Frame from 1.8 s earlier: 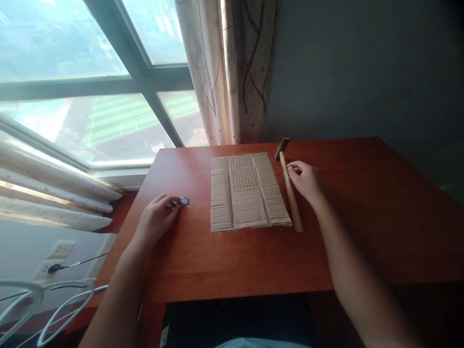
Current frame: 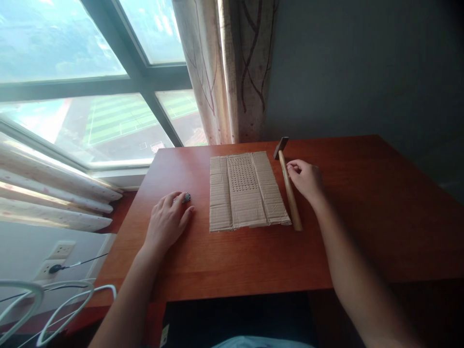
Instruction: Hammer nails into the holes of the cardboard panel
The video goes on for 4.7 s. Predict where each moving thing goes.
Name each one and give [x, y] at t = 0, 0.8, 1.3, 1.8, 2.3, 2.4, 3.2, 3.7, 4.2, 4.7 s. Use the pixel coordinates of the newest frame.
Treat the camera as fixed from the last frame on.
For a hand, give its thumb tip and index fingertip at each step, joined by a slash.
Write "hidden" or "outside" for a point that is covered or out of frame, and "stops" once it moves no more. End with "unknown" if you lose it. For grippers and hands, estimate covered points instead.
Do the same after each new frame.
wooden-handled hammer: [287, 179] [287, 179] [287, 179] [286, 178] [286, 178] [287, 177] [286, 177] [286, 177] [296, 175] [302, 172]
small steel nail: hidden hidden [191, 210] [199, 204] [256, 181] [256, 182] [256, 184] [257, 185] stops
left hand: [190, 207]/[186, 196] [185, 204]/[183, 204] [188, 209]/[186, 216] [199, 205]/[195, 202] [254, 185]/[255, 184] [253, 184]/[255, 184] [252, 185]/[255, 185] [253, 188]/[256, 188] stops
right hand: [289, 167]/[286, 167] [286, 167]/[286, 166] [282, 169]/[285, 163] [279, 172]/[280, 166] [279, 172]/[282, 165] [280, 172]/[282, 165] [280, 172]/[281, 167] [280, 172]/[281, 169] [291, 173]/[289, 175] [298, 166]/[300, 177]

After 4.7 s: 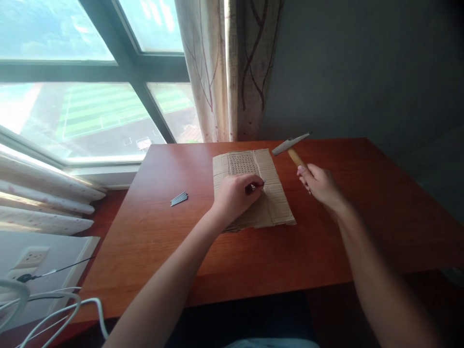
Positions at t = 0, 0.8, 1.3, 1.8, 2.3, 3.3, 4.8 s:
wooden-handled hammer: [304, 171] [316, 178] [312, 186] [313, 187] [307, 191] [304, 192] [358, 160]
left hand: [257, 189]/[262, 189] [258, 189]/[262, 190] [258, 189]/[261, 191] [258, 189]/[261, 190] [257, 189]/[261, 191] [250, 190]/[252, 187] [205, 170]/[209, 168]
right hand: [300, 166]/[301, 177] [309, 183]/[330, 198] [308, 189]/[328, 204] [307, 191]/[327, 206] [303, 195]/[320, 209] [299, 196]/[316, 209] [343, 154]/[346, 179]

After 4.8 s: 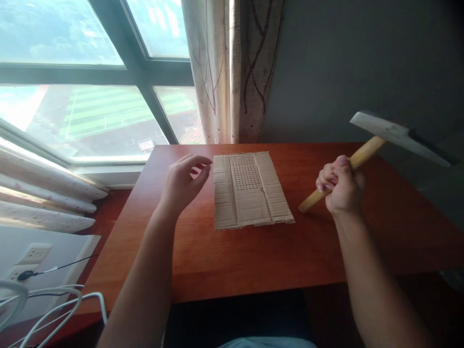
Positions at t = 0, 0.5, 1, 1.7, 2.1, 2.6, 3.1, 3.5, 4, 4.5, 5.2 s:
wooden-handled hammer: [353, 162] [352, 164] [354, 166] [356, 167] [350, 165] [355, 166] [317, 182] [316, 177] [299, 188] [300, 187] [294, 191]
small steel nail: hidden hidden [187, 203] [255, 179] [258, 184] [261, 185] [261, 186] stops
left hand: [209, 170]/[211, 168] [182, 200]/[182, 202] [184, 203]/[182, 209] [253, 184]/[252, 182] [255, 186]/[255, 185] [255, 187]/[258, 188] [255, 188]/[258, 189] [255, 188]/[258, 189] [254, 190]/[255, 194] [252, 190]/[253, 188] [250, 191]/[251, 186]
right hand: [339, 157]/[342, 181] [338, 156]/[339, 181] [341, 158]/[341, 183] [343, 158]/[342, 182] [337, 157]/[337, 179] [342, 158]/[342, 182] [306, 182]/[315, 196] [302, 179]/[324, 197] [292, 191]/[314, 205] [291, 190]/[314, 205] [286, 194]/[305, 207]

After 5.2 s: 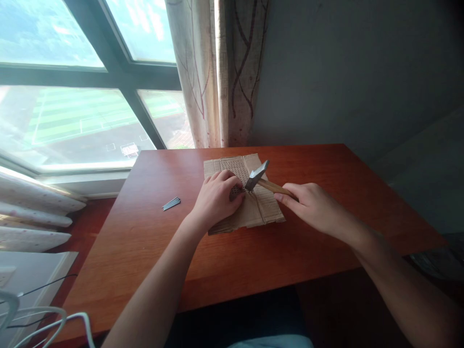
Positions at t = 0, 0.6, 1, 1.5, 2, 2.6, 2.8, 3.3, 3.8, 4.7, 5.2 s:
wooden-handled hammer: [283, 192] [309, 165] [324, 163] stops
small steel nail: hidden hidden hidden hidden hidden hidden [175, 206] [182, 206] [241, 186] [247, 186] [248, 187]
left hand: [241, 195]/[242, 189] [241, 195]/[241, 190] [241, 195]/[242, 190] [206, 182]/[207, 179] [175, 206]/[174, 207] [173, 206]/[174, 206] [174, 207]/[175, 206] [179, 207]/[181, 205] [240, 189]/[237, 186] [244, 187]/[246, 187] [242, 189]/[248, 189]
right hand: [276, 195]/[293, 207] [299, 169]/[308, 185] [310, 159]/[311, 179] [314, 154]/[313, 178] [316, 154]/[312, 176] [317, 153]/[314, 177] [315, 154]/[313, 178] [318, 155]/[314, 178] [316, 154]/[313, 178] stops

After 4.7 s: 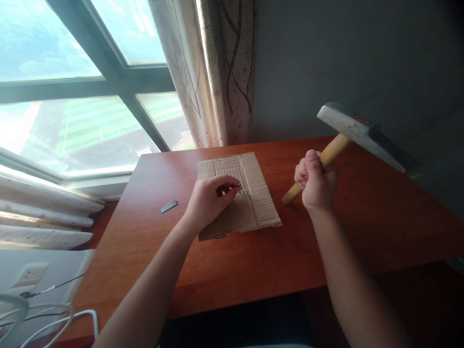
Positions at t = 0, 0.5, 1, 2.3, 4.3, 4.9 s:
wooden-handled hammer: [326, 157] [325, 157] [325, 158] [278, 188] [308, 164] [316, 161]
left hand: [236, 189]/[239, 189] [235, 191]/[242, 190] [235, 192]/[240, 192] [236, 195]/[241, 196] [235, 196]/[240, 193] [213, 182]/[219, 178]
right hand: [313, 151]/[313, 176] [310, 151]/[313, 176] [311, 153]/[311, 178] [272, 192]/[293, 204] [290, 164]/[303, 185] [299, 158]/[306, 182]

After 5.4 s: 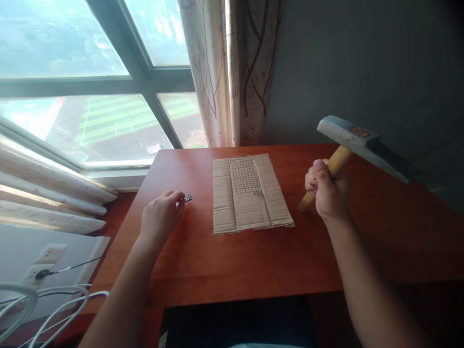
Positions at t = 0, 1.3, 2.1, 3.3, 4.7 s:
wooden-handled hammer: [334, 165] [349, 163] [349, 164] [310, 191] [289, 194]
small steel nail: hidden [228, 187] [251, 187] [252, 190] [251, 193]
left hand: [184, 200]/[183, 202] [226, 194]/[224, 191] [247, 191]/[248, 191] [247, 192]/[250, 194] [247, 194]/[250, 195]
right hand: [317, 162]/[322, 184] [335, 159]/[334, 183] [332, 159]/[334, 183] [296, 194]/[310, 204] [277, 195]/[299, 209]

